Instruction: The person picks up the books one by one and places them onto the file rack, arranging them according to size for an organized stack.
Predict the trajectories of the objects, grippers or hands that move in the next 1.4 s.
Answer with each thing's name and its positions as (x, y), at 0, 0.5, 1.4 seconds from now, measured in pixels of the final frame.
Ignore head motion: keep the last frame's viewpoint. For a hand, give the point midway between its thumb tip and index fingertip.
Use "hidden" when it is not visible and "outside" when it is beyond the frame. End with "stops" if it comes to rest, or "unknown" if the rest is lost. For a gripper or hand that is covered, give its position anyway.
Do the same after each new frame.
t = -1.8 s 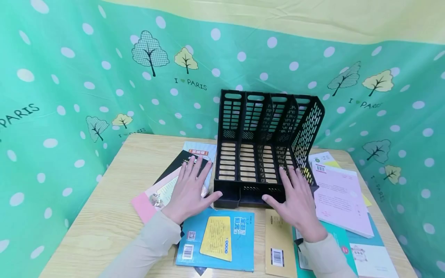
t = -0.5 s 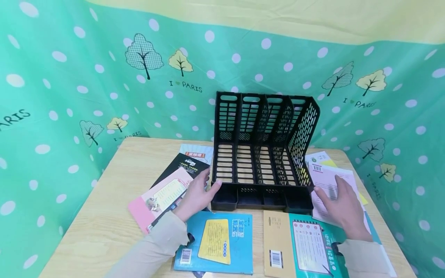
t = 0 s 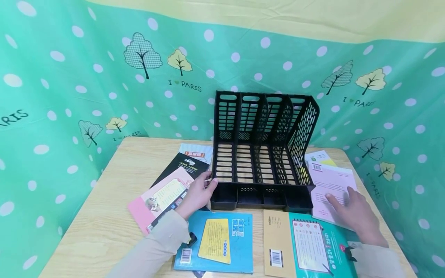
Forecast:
right hand: (341, 193) (350, 201) (352, 208)

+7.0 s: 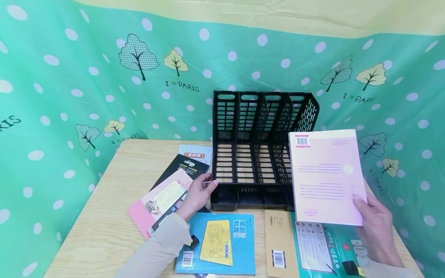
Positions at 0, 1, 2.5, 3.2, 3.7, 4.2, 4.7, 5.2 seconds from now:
pink illustrated storybook: hidden (293, 180) (281, 186) (268, 199) (264, 203) (262, 204) (261, 197) (260, 188)

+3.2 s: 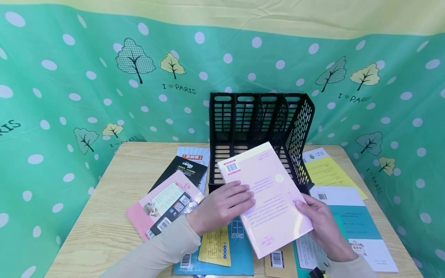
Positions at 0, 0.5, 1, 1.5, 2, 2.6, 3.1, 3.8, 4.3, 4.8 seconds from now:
pink illustrated storybook: (265, 198) (260, 203) (258, 204) (257, 197) (255, 187) (266, 185) (265, 190) (252, 183) stops
left hand: (249, 207) (246, 209) (244, 209) (239, 198) (227, 187) (230, 189) (233, 195) (229, 185) (228, 183) (219, 168)
right hand: (294, 195) (288, 198) (285, 200) (295, 193) (299, 191) (280, 191) (271, 198) (269, 205) stops

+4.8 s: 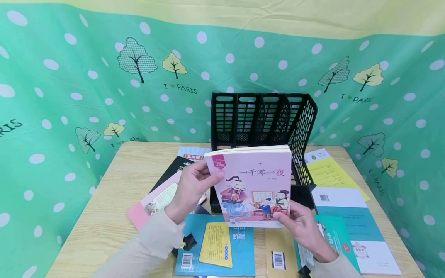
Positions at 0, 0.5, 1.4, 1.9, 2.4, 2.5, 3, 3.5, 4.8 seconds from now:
pink illustrated storybook: (251, 186) (251, 187) (250, 188) (247, 185) (239, 170) (236, 166) (220, 149) (211, 142) (207, 135)
left hand: (221, 168) (219, 163) (221, 168) (217, 166) (208, 154) (206, 149) (190, 133) (180, 126) (181, 118)
right hand: (272, 208) (272, 208) (270, 208) (275, 206) (288, 200) (292, 198) (321, 195) (339, 196) (342, 202)

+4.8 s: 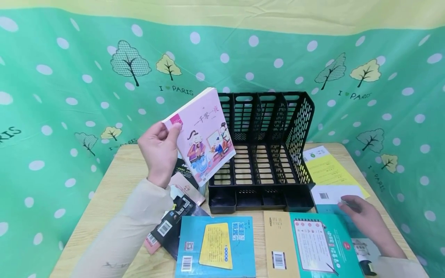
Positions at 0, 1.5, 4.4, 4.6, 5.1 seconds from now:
pink illustrated storybook: (202, 137) (207, 129) (214, 131) stops
left hand: (174, 121) (186, 114) (207, 130) (206, 131) (207, 134)
right hand: (341, 200) (354, 195) (354, 198) stops

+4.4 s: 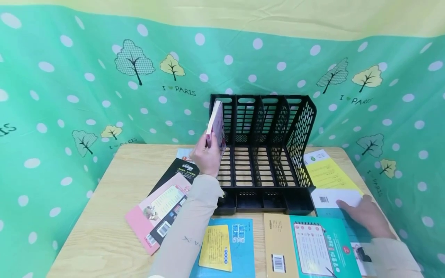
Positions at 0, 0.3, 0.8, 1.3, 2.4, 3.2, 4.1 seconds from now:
white book with teal band: (353, 226) (353, 226) (353, 225) (352, 225) (363, 222) (372, 203) (374, 188)
left hand: (209, 130) (208, 131) (209, 135) (209, 141) (207, 161) (217, 168) (239, 185)
right hand: (354, 202) (354, 203) (355, 205) (358, 202) (390, 192) (416, 182) (427, 171)

